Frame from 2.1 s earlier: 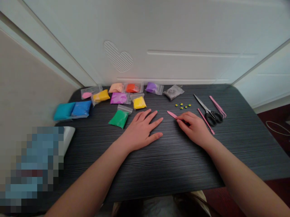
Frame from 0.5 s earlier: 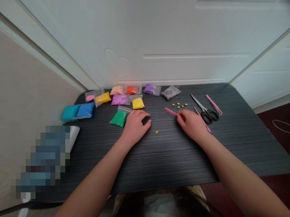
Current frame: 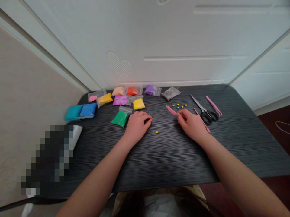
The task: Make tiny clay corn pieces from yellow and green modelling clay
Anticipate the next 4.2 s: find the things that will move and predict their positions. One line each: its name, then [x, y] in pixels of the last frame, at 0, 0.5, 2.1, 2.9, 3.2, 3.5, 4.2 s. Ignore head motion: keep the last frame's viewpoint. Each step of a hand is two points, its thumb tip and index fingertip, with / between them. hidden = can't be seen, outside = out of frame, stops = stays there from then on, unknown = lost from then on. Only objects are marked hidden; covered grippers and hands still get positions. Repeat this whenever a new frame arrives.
pink plastic clay knife: [175, 113] [170, 115] [172, 116] [171, 115] stops
right hand: [179, 116]/[178, 116] [176, 117]/[173, 117] [175, 119]/[174, 117] [174, 119]/[174, 117] stops

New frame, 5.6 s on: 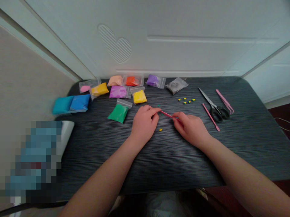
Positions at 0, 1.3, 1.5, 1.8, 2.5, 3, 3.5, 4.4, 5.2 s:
pink plastic clay knife: [170, 116] [170, 118] [168, 116] [169, 117] [176, 108] [176, 110] stops
left hand: [157, 113]/[161, 110] [156, 113]/[160, 109] [156, 113]/[159, 109] [155, 113]/[158, 112] [160, 114]/[161, 114] [161, 115]/[162, 114] [156, 108]/[156, 102] [149, 103]/[150, 103] [152, 108]/[152, 99]
right hand: [175, 121]/[173, 117] [174, 123]/[173, 121] [173, 122]/[172, 120] [174, 122]/[173, 120] [181, 114]/[177, 109] [181, 115]/[178, 109] [184, 115]/[179, 109] [193, 116]/[188, 112] [218, 104]/[213, 100]

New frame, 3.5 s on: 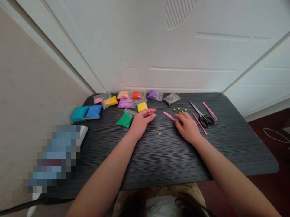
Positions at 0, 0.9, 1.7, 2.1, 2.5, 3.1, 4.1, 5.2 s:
left hand: [156, 116]/[156, 111] [150, 112]/[151, 112] [153, 115]/[153, 109] [152, 114]/[153, 109] [151, 113]/[153, 110] [154, 118]/[153, 111] [170, 130]/[169, 130] [163, 126]/[168, 123]
right hand: [177, 121]/[173, 117] [184, 121]/[180, 118] [200, 112]/[197, 109] [192, 113]/[187, 110] [186, 114]/[183, 107] [184, 115]/[182, 109] [186, 114]/[182, 110] [189, 113]/[185, 109]

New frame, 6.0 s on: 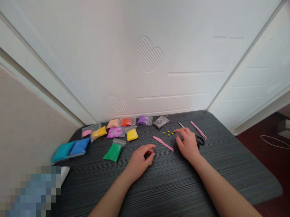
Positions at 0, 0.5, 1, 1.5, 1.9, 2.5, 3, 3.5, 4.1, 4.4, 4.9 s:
left hand: [153, 155]/[157, 148] [153, 155]/[157, 148] [153, 154]/[156, 149] [153, 154]/[156, 143] [154, 154]/[156, 143] [152, 152]/[153, 149] [151, 163]/[150, 161] [154, 171]/[151, 162] [151, 165]/[151, 164] [150, 163]/[152, 162] [150, 163]/[154, 159]
right hand: [179, 136]/[175, 132] [180, 137]/[176, 133] [182, 136]/[179, 131] [183, 139]/[181, 130] [183, 139]/[180, 131] [179, 140]/[176, 134] [176, 140]/[174, 136] [163, 151]/[161, 147] [169, 146]/[166, 142] [174, 142]/[172, 138] [168, 149]/[164, 147]

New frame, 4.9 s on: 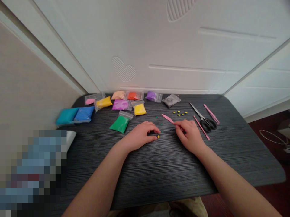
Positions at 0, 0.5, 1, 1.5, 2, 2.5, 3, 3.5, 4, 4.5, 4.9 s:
left hand: [158, 138]/[162, 135] [152, 121]/[153, 121] stops
right hand: [178, 128]/[174, 125] [168, 138]/[162, 132] [168, 139]/[162, 134] [169, 137]/[163, 131] [169, 137]/[163, 133] [169, 138]/[163, 134] [169, 138]/[163, 133] [169, 134]/[164, 132] [166, 133]/[163, 132] [164, 135]/[162, 131] [169, 131]/[166, 131]

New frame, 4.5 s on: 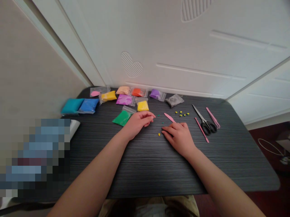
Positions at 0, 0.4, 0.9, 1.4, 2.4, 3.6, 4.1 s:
right hand: [165, 133]/[163, 130] [170, 129]/[168, 129] [183, 124]/[179, 120] [182, 124]/[178, 120] [181, 124]/[182, 125] [169, 131]/[168, 130] [166, 134]/[165, 129]

